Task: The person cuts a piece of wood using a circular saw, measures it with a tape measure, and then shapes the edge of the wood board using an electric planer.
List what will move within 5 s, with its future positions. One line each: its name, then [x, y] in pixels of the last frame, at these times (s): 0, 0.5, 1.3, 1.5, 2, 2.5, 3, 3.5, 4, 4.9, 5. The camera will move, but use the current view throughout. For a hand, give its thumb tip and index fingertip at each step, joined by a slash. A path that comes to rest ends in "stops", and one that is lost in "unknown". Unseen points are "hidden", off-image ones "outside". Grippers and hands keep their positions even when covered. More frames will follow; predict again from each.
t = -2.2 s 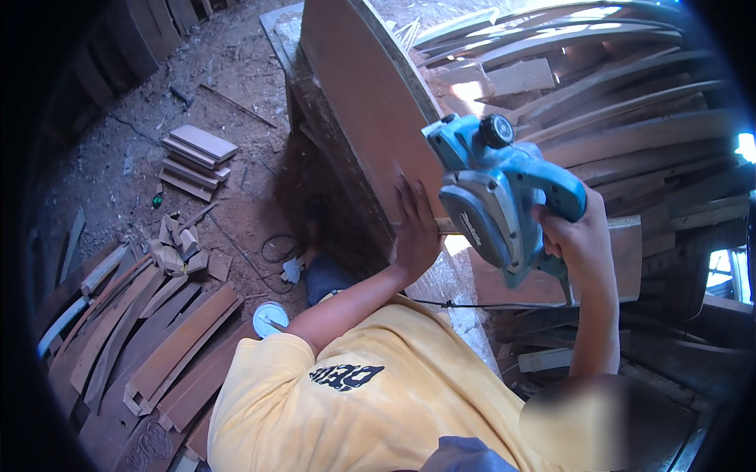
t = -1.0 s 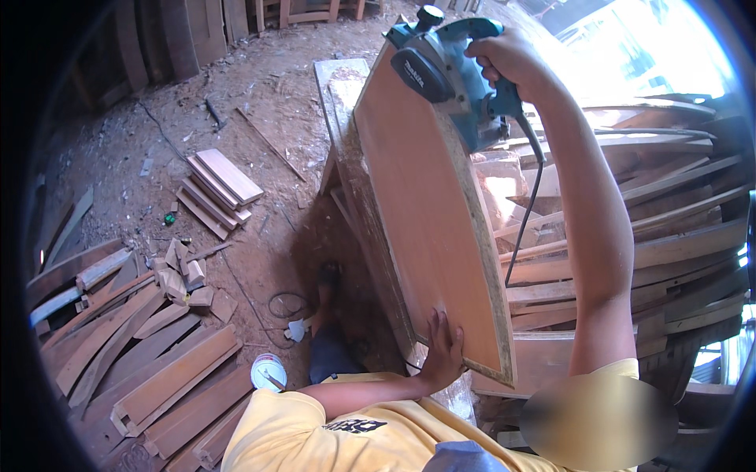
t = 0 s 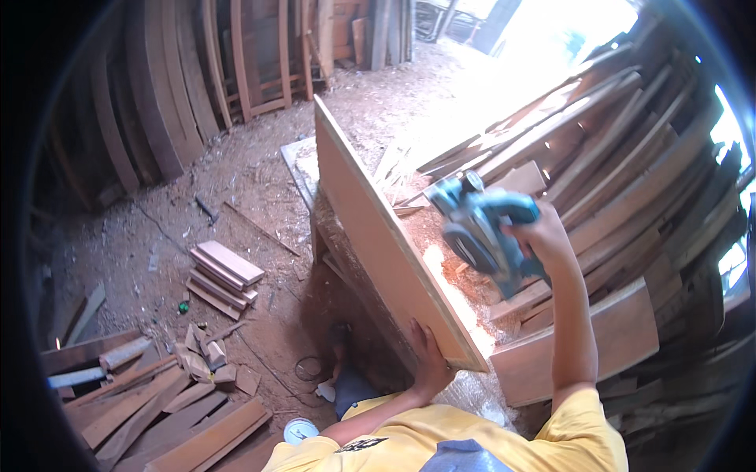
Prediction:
blue electric planer: [487, 232] [544, 384] [535, 376] [531, 376] [525, 378] [539, 380] [539, 383] [490, 301] [523, 369] [471, 265] [459, 249]
rectangular wooden panel with pale edges: [384, 242] [390, 210] [386, 200] [383, 200] [377, 227] [398, 249] [399, 256] [390, 250] [397, 255] [395, 252] [390, 250]
left hand: [456, 354]/[424, 324] [422, 264]/[383, 194] [414, 254]/[372, 186] [410, 260]/[367, 192] [398, 268]/[353, 196] [444, 326]/[414, 290] [453, 343]/[428, 313] [464, 350]/[435, 315] [462, 348]/[433, 315] [466, 353]/[442, 318] [466, 354]/[442, 319]
right hand: [504, 228]/[506, 222] [556, 374]/[555, 378] [547, 368]/[546, 372] [543, 369]/[543, 372] [538, 369]/[538, 374] [551, 382]/[551, 378] [564, 393]/[573, 380] [511, 292]/[520, 273] [549, 382]/[546, 351] [503, 265]/[500, 255] [488, 243]/[488, 239]

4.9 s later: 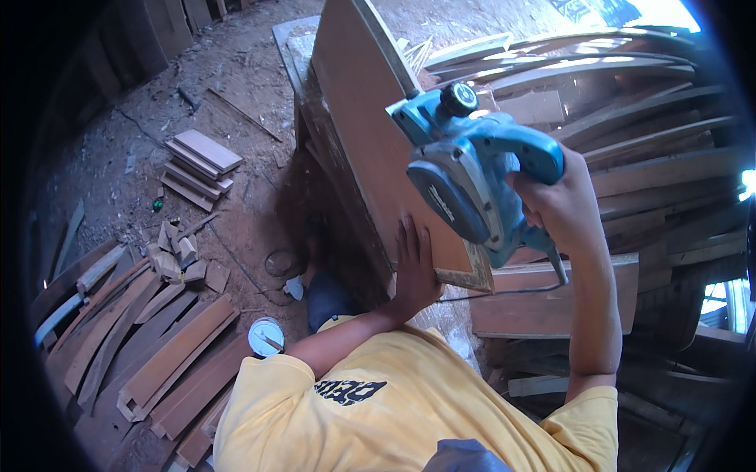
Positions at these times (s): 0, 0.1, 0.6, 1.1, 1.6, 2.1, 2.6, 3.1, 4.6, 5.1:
blue electric planer: [472, 169] [460, 145] [410, 50] outside outside [497, 174] [502, 323] [497, 320] [513, 325] [502, 281]
rectangular wooden panel with pale edges: [380, 142] [375, 140] [390, 146] [395, 140] [389, 133] [364, 133] [367, 71] [357, 72] [378, 135] [377, 143]
left hand: [444, 271]/[423, 226] [444, 273]/[423, 227] [444, 276]/[427, 233] [446, 283]/[432, 246] [443, 289]/[432, 259] [429, 273]/[400, 230] [400, 149]/[351, 66] [397, 132]/[345, 57] [438, 255]/[410, 215] [453, 266]/[415, 220]
right hand: [514, 178]/[511, 166] [500, 146]/[500, 142] [437, 29]/[447, 33] outside outside [520, 168]/[523, 172] [518, 313]/[518, 320] [514, 312]/[512, 320] [535, 346]/[550, 321] [535, 310]/[541, 269]

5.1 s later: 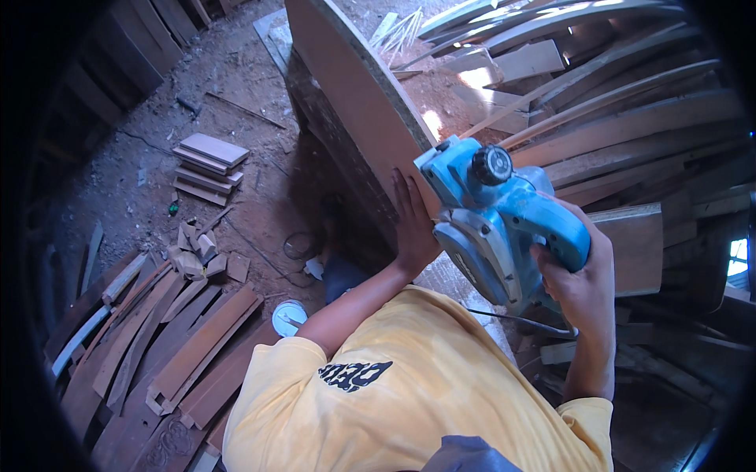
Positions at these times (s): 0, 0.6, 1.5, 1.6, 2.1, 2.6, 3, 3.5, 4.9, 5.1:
blue electric planer: [496, 222] [436, 110] outside outside outside outside [562, 204] [526, 267] [454, 109] [404, 50]
rectangular wooden panel with pale edges: [360, 106] [363, 115] [378, 104] [381, 103] [387, 102] [380, 97] [373, 109] [374, 110] [369, 111] [378, 117]
left hand: [458, 222]/[409, 176] [448, 224]/[415, 181] [457, 234]/[428, 186] [459, 236]/[431, 188] [461, 242]/[445, 203] [455, 243]/[435, 206] [444, 218]/[409, 171] [449, 216]/[411, 170] [455, 220]/[421, 175] [459, 222]/[425, 176]
right hand: [537, 253]/[539, 206] [469, 94]/[472, 90] outside outside outside outside [601, 219]/[603, 221] [554, 289]/[571, 252] [486, 94]/[490, 93] [431, 24]/[443, 29]

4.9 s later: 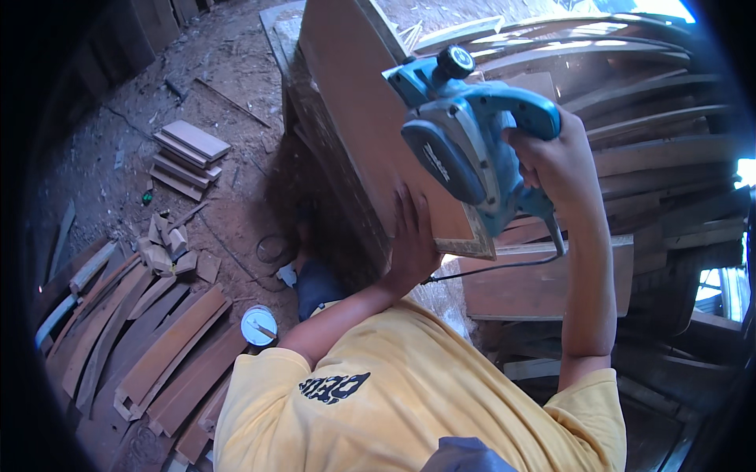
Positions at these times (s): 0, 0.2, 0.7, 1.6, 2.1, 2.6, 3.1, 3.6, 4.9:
blue electric planer: [475, 142] [430, 69] outside outside [499, 304] [475, 315] [469, 309] [463, 304] [453, 308]
rectangular wooden panel with pale edges: [372, 124] [379, 130] [390, 119] [377, 100] [351, 89] [332, 51] [325, 49] [313, 75] [340, 113]
left hand: [443, 241]/[418, 196] [447, 244]/[421, 197] [449, 259]/[434, 212] [441, 251]/[424, 212] [396, 199]/[350, 125] [368, 114]/[312, 29] [361, 103]/[306, 26] [336, 117]/[302, 28] [384, 227]/[356, 177]
right hand: [509, 133]/[511, 131] [466, 52]/[476, 60] outside outside [508, 299]/[512, 296] [485, 313]/[487, 315] [479, 304]/[481, 307] [474, 298]/[475, 298] [458, 308]/[461, 308]

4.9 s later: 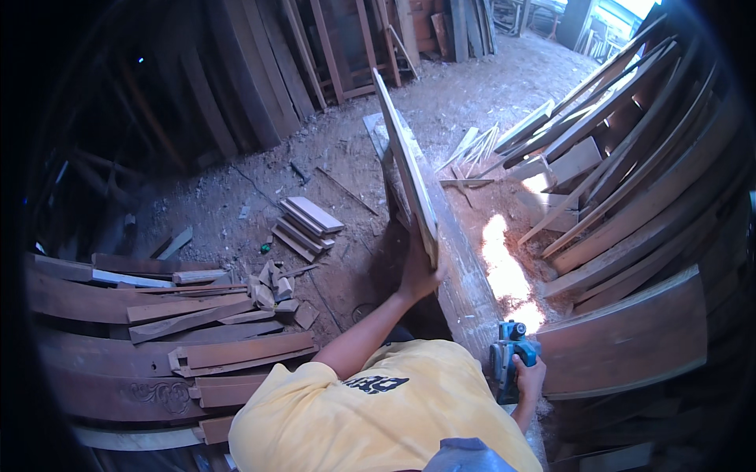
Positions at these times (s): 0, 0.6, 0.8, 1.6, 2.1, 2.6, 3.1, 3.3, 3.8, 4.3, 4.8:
blue electric planer: [510, 358] [507, 361] [501, 362] [505, 366] [505, 366] [505, 366] [505, 366] [509, 363] [501, 366] [505, 364] [522, 448]
rectangular wooden panel with pale edges: [406, 177] [409, 189] [407, 193] [425, 194] [427, 201] [419, 212] [423, 230] stops
left hand: [441, 262]/[418, 220] [446, 286]/[418, 245] [436, 296]/[423, 248] [415, 119]/[395, 122] [414, 133]/[402, 121] [375, 192]/[377, 189] [364, 196]/[374, 200] [362, 201]/[372, 209] [352, 201]/[356, 206] [371, 236]/[365, 240] [349, 293]/[343, 295]
right hand: [514, 356]/[519, 358] [504, 370]/[518, 365] [498, 346]/[526, 328] [452, 291]/[461, 283] [467, 301]/[474, 292] [472, 300]/[475, 287] [464, 326]/[475, 312] [487, 342]/[508, 334] [513, 364]/[514, 376] [505, 361]/[507, 371] [530, 452]/[526, 456]

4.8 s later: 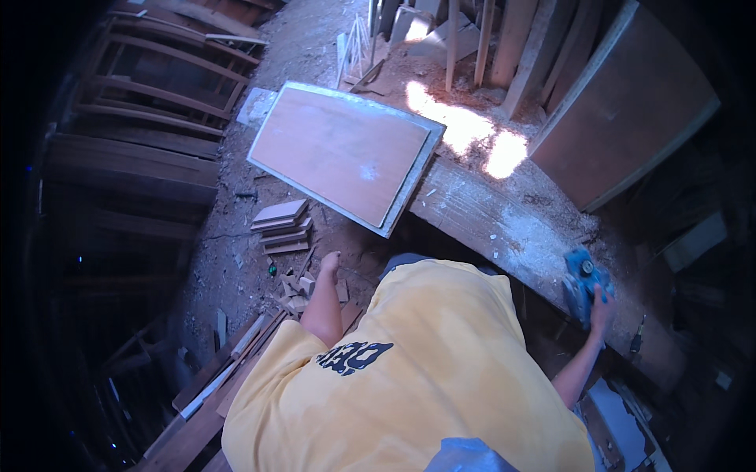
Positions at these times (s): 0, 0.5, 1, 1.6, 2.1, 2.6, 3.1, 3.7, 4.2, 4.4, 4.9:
blue electric planer: [585, 286] [609, 312] [602, 313] stops
rectangular wooden panel with pale edges: [343, 156] [343, 156] [345, 156] [348, 153] [392, 174] [389, 162] [369, 151] [367, 150] [372, 146] stops
left hand: [337, 250]/[338, 254] [343, 237]/[329, 231] [305, 174]/[293, 167] [271, 160]/[279, 157] [310, 177]/[318, 176] [297, 168]/[304, 169] [288, 159]/[301, 157] [289, 160]/[296, 156] [288, 152]/[303, 151] [285, 158]/[300, 158] [285, 145]/[300, 146]
right hand: [597, 285]/[598, 290] [627, 310]/[633, 322] [459, 231]/[468, 234] [407, 214]/[414, 225] [470, 257]/[472, 260] [440, 229]/[451, 236] [429, 219]/[445, 228] [432, 213]/[448, 229] [439, 211]/[459, 233] [431, 206]/[454, 226] [436, 188]/[443, 210]

